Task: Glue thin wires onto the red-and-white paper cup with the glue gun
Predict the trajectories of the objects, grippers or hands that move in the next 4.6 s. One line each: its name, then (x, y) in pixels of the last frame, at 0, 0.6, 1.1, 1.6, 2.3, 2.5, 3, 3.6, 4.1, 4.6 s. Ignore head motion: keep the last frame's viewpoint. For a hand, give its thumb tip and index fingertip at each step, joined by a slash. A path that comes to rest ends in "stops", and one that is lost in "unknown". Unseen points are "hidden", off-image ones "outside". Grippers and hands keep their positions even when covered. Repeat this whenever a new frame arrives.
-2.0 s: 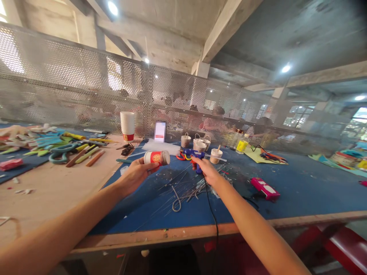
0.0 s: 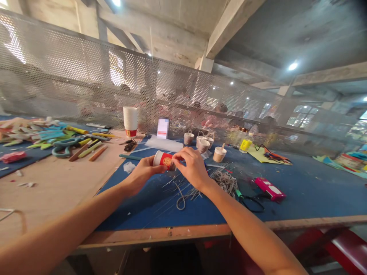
red-and-white paper cup wrapped with cord: (165, 160) (166, 161) (166, 161) (168, 161) (166, 161) (165, 159) (167, 158) (171, 155) (168, 148) (174, 154)
left hand: (168, 167)/(168, 163) (168, 170)/(169, 163) (170, 170)/(170, 164) (170, 169)/(170, 164) (168, 166)/(167, 162) (166, 163)/(166, 159) (165, 162)/(166, 156) (167, 161)/(166, 157) stops
right hand: (174, 159)/(174, 160) (176, 158)/(176, 160) (177, 160)/(177, 163) (186, 150)/(183, 151) (186, 155)/(178, 151) (185, 154)/(180, 151) (169, 168)/(178, 146) (172, 163)/(178, 151) (171, 164)/(177, 151) (180, 154)/(180, 156)

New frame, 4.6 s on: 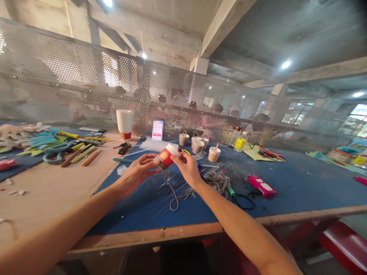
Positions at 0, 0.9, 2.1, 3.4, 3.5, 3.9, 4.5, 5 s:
red-and-white paper cup wrapped with cord: (166, 157) (165, 158) (162, 155) (165, 166) (164, 168) (162, 173) stops
right hand: (172, 157)/(173, 158) (173, 157)/(175, 165) (182, 151)/(181, 154) (193, 176)/(192, 175) (195, 174)/(194, 174) (197, 173)/(194, 172) (195, 176)/(192, 174) (215, 181)/(214, 178)

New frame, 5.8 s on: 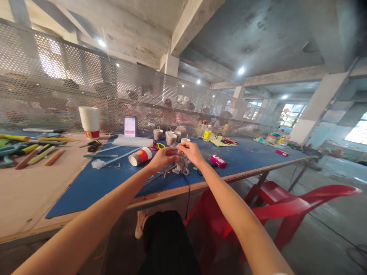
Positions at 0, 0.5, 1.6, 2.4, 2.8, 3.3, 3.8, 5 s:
tangled bundle of gray cord: (180, 164) (174, 166) (185, 159) (182, 161) (177, 159) stops
left hand: (179, 158)/(178, 153) (177, 154)/(175, 157) (167, 146)/(168, 149) (179, 163)/(178, 158) (171, 148)/(168, 152) (169, 152)/(171, 145) stops
right hand: (177, 146)/(177, 149) (180, 160)/(179, 156) (207, 137)/(205, 139) (177, 129)/(175, 126) (195, 135)/(194, 134) (179, 152)/(178, 153) (174, 150)/(175, 152) (191, 141)/(190, 143)

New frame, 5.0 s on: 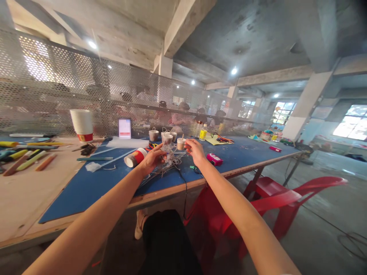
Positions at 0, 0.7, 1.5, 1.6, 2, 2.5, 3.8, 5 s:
left hand: (167, 153)/(169, 143) (166, 153)/(168, 143) (164, 150)/(162, 142) (164, 150)/(162, 143) (164, 150)/(164, 144) (163, 150)/(162, 141) (161, 148)/(161, 144) (161, 149)/(162, 146)
right hand: (187, 140)/(186, 142) (165, 156)/(168, 155) (178, 157)/(178, 154) (184, 156)/(182, 155) (170, 157)/(170, 156) (179, 154)/(178, 151) (177, 148)/(176, 151) (195, 143)/(193, 149)

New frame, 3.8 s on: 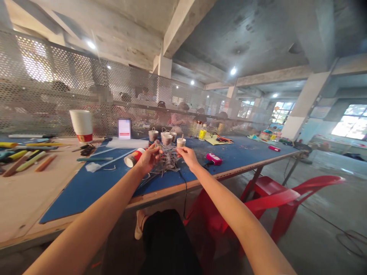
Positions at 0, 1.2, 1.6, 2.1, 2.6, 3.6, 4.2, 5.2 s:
tangled bundle of gray cord: (169, 160) (174, 161) (175, 161) (170, 164) (173, 163) (187, 160) (178, 164) (187, 161)
long gray cord strand: hidden hidden hidden hidden (152, 168) (141, 170) (151, 172) (148, 174)
left hand: (161, 148)/(160, 144) (161, 149)/(162, 146) (154, 144)/(155, 146) (163, 141)/(162, 144) (136, 136)/(139, 134) (88, 140)/(83, 143) (167, 151)/(164, 154) (151, 151)/(149, 152)
right hand: (176, 148)/(175, 151) (195, 143)/(193, 149) (204, 144)/(203, 144) (168, 145)/(169, 149) (183, 143)/(184, 145) (189, 145)/(191, 151) (168, 145)/(172, 150) (148, 151)/(146, 144)

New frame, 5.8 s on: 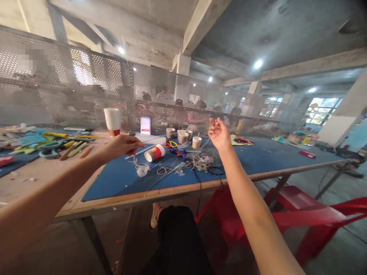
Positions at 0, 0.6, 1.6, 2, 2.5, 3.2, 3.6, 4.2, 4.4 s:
red-and-white paper cup wrapped with cord: (155, 154) (155, 154) (156, 141) (154, 141) (160, 134) (153, 137) (147, 138) (152, 137) (153, 137)
long gray cord strand: (167, 170) (164, 176) stops
left hand: (144, 146)/(144, 149) (147, 154)/(145, 158) (155, 152)/(148, 146) (152, 149)/(144, 142) (145, 143)/(135, 139) (150, 146)/(144, 138) (146, 144)/(144, 142) (143, 140)/(150, 140) (145, 141)/(151, 142)
right hand: (217, 118)/(214, 124) (195, 122)/(193, 121) (162, 140)/(163, 144) (161, 141)/(162, 145) (168, 136)/(168, 140) (162, 140)/(163, 142) (164, 138)/(164, 139) (156, 147)/(158, 147) (157, 147)/(158, 147)

